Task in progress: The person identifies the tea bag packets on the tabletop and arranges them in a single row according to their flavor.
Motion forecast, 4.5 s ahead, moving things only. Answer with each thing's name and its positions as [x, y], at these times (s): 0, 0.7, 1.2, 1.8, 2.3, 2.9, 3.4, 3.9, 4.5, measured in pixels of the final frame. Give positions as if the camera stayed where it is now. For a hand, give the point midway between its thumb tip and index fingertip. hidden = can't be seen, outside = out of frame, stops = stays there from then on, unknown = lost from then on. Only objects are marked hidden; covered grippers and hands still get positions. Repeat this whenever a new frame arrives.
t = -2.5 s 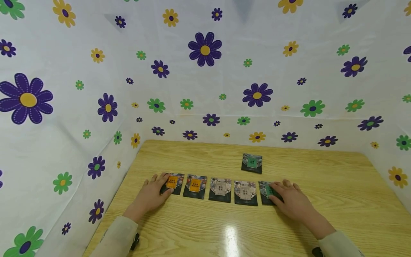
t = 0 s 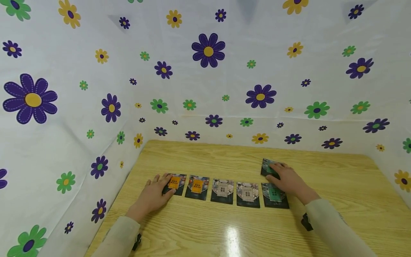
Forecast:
green tea bag packet: [271, 168] [284, 174] [289, 176] [292, 180] [296, 184] [297, 192] [297, 195] stops
right hand: [267, 170] [280, 175] [284, 178] [287, 180] [290, 184] [291, 191] [291, 194] stops

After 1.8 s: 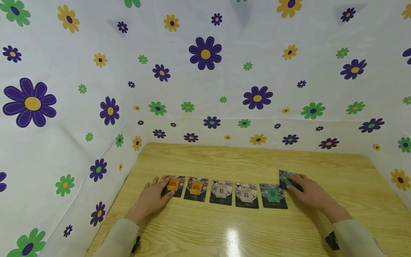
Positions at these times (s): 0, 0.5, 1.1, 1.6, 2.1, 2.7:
green tea bag packet: [290, 180] [294, 184] [295, 192] [295, 195] stops
right hand: [285, 181] [289, 184] [289, 191] [290, 194] stops

